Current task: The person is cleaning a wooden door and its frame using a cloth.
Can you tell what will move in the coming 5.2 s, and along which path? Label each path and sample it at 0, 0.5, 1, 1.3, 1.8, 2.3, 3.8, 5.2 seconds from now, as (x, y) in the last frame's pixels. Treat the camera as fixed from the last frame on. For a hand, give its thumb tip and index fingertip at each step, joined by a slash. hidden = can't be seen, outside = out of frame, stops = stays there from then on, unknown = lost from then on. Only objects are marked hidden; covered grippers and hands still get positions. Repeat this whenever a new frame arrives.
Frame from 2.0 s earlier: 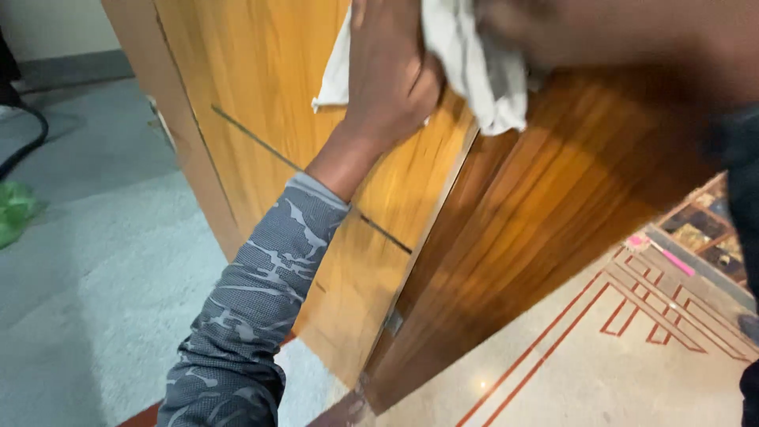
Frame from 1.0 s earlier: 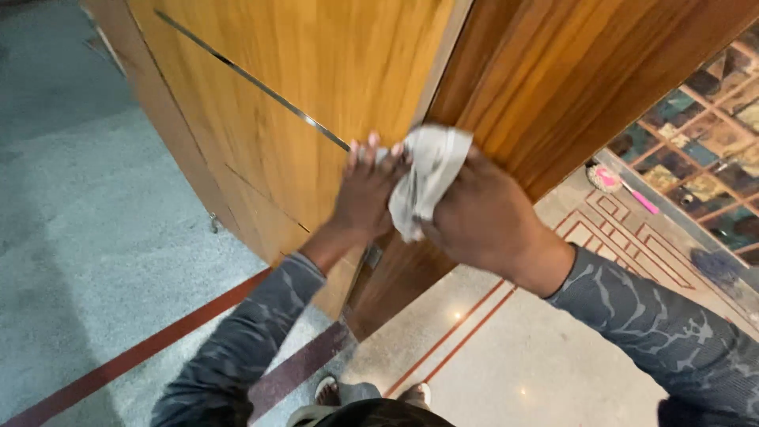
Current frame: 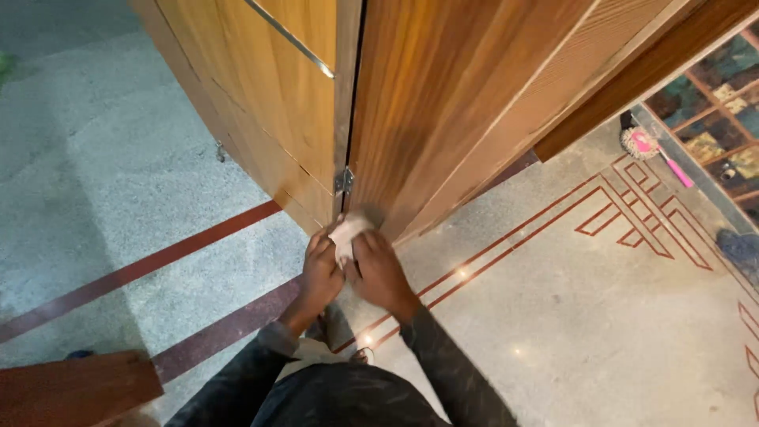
light grey cleaning cloth: (347, 235) (365, 238) (324, 238) (335, 179) (341, 183) (363, 211) (353, 198) (342, 263)
left hand: (344, 257)/(347, 233) (357, 249)/(359, 226) (326, 247)/(326, 227) (324, 205)/(320, 179) (328, 217)/(328, 194) (351, 238)/(350, 215) (342, 220)/(347, 198) (344, 270)/(345, 262)
right hand: (346, 257)/(354, 235) (365, 248)/(373, 229) (323, 239)/(328, 234) (342, 187)/(346, 182) (312, 200)/(326, 172) (343, 220)/(350, 209) (338, 213)/(347, 205) (336, 266)/(347, 266)

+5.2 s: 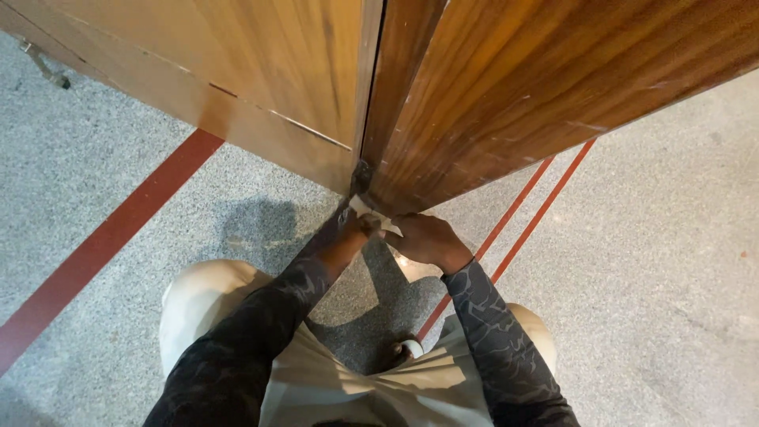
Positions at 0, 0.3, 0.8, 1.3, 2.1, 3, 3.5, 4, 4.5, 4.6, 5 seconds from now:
light grey cleaning cloth: (371, 215) (357, 193) (375, 183) (397, 225) (415, 228) (419, 223) (435, 221) (414, 226) (410, 213) (403, 213) (390, 220)
left hand: (371, 219)/(364, 205) (378, 206)/(370, 194) (381, 214)/(363, 179) (403, 231)/(399, 219) (396, 232)/(388, 215) (396, 211)/(392, 206) (426, 227)/(415, 208) (406, 221)/(399, 211) (411, 219)/(404, 207) (402, 216)/(397, 207) (389, 229)/(386, 220)
right hand: (381, 237)/(393, 224) (387, 238)/(394, 221) (382, 242)/(385, 216) (405, 250)/(411, 238) (446, 216)/(440, 225) (449, 207)/(441, 199) (470, 204)/(488, 172) (442, 207)/(444, 190) (429, 211)/(443, 191) (415, 213)/(425, 194) (404, 226)/(404, 202)

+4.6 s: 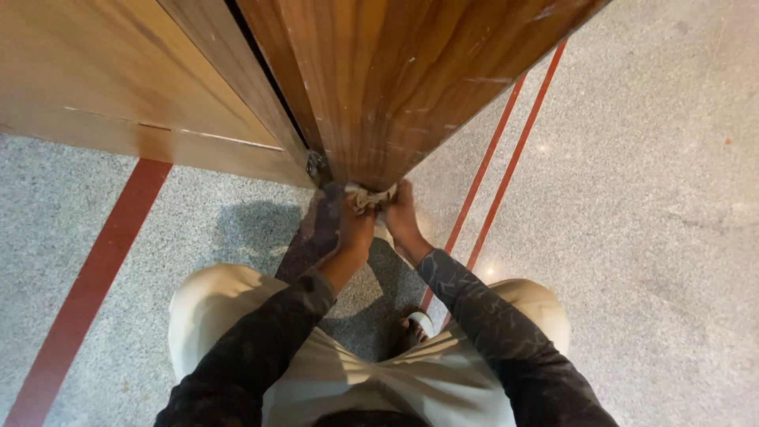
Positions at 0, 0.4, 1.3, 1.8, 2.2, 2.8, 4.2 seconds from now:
light grey cleaning cloth: (372, 198) (368, 208) (391, 203) (391, 214) (428, 170) (420, 162) (456, 107)
left hand: (373, 202)/(367, 194) (369, 217)/(365, 209) (400, 222)/(393, 218) (389, 223)/(383, 217) (377, 219)/(370, 219) (375, 211)/(365, 209) (394, 223)/(386, 219)
right hand: (383, 196)/(389, 174) (381, 211)/(376, 187) (415, 156)/(408, 144) (404, 178)/(410, 165) (442, 166)/(452, 132) (433, 160)/(423, 145) (451, 134)/(468, 94)

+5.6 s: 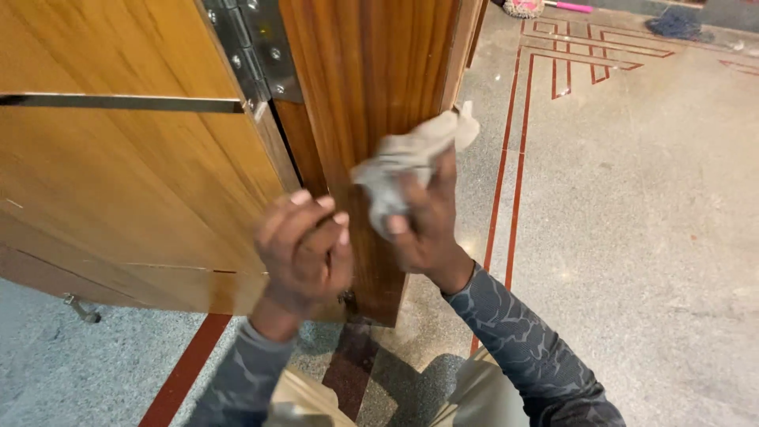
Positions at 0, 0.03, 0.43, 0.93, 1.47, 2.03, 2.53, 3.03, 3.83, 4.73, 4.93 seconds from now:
light grey cleaning cloth: (409, 160) (406, 151) (447, 46) (471, 177) (519, 153) (480, 208) (557, 33) outside (614, 65) hidden hidden
left hand: (344, 223)/(341, 221) (339, 212)/(335, 206) (300, 124)/(243, 71) (311, 80)/outside (317, 80)/outside (314, 82)/outside (296, 77)/outside (311, 71)/outside (385, 267)/(352, 225) unknown
right hand: (396, 214)/(402, 163) (390, 198)/(395, 149) (413, 111)/(450, 47) (452, 183)/(517, 145) (516, 162)/(510, 130) (485, 195)/(493, 168) (520, 75)/(553, 40) (528, 38)/(539, 7) (604, 77)/(580, 72) unknown

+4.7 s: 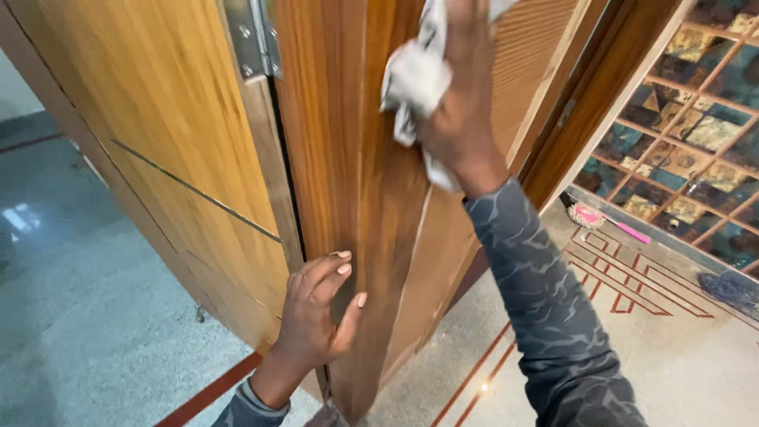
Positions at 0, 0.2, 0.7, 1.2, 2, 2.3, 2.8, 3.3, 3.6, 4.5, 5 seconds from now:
light grey cleaning cloth: (425, 77) (400, 86) (450, 22) (424, 172) (533, 340) (526, 334) (526, 252) (528, 179) (542, 122) (534, 18) (518, 72)
left hand: (360, 295)/(343, 264) (357, 271)/(335, 238) (488, 149)/outside (407, 218)/(415, 185) (499, 342)/(507, 311) unknown
right hand: (399, 90)/(433, 13) (384, 97)/(428, 5) (450, 11)/outside (433, 218)/(433, 166) (563, 345)/(549, 333) (553, 324)/(532, 314) (572, 239)/(544, 236) (552, 177)/(541, 166) (551, 135)/(546, 123) (536, 79)/(544, 40) (527, 123)/(528, 79)

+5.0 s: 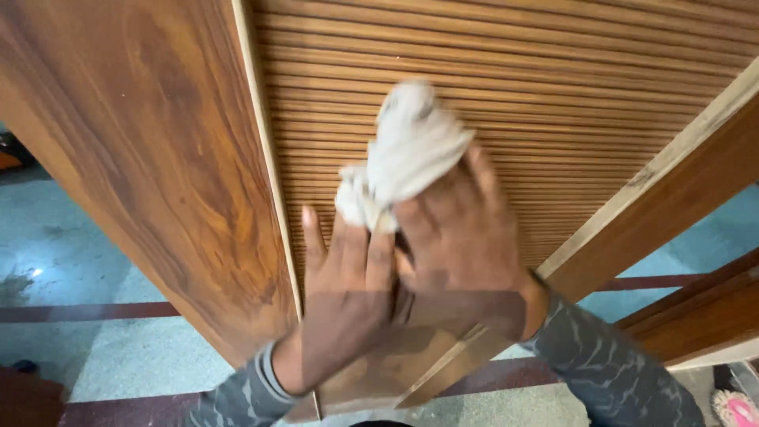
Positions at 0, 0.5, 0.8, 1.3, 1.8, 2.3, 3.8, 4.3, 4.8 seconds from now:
light grey cleaning cloth: (401, 154) (384, 103) (454, 113) (412, 127) (415, 121) (371, 228) (511, 27) (393, 276) (401, 150)
left hand: (407, 271)/(381, 208) (412, 254)/(377, 191) (428, 281)/(421, 190) (404, 269)/(374, 195) (389, 257)/(377, 199) (380, 320)/(360, 270) (464, 126)/(484, 27) (380, 334)/(365, 297) (363, 208)/(352, 151)
right hand: (379, 240)/(387, 173) (369, 200)/(374, 145) (412, 202)/(433, 143) (374, 204)/(405, 159) (373, 217)/(384, 140) (363, 281)/(353, 245) (472, 121)/outside (390, 330)/(389, 279) unknown

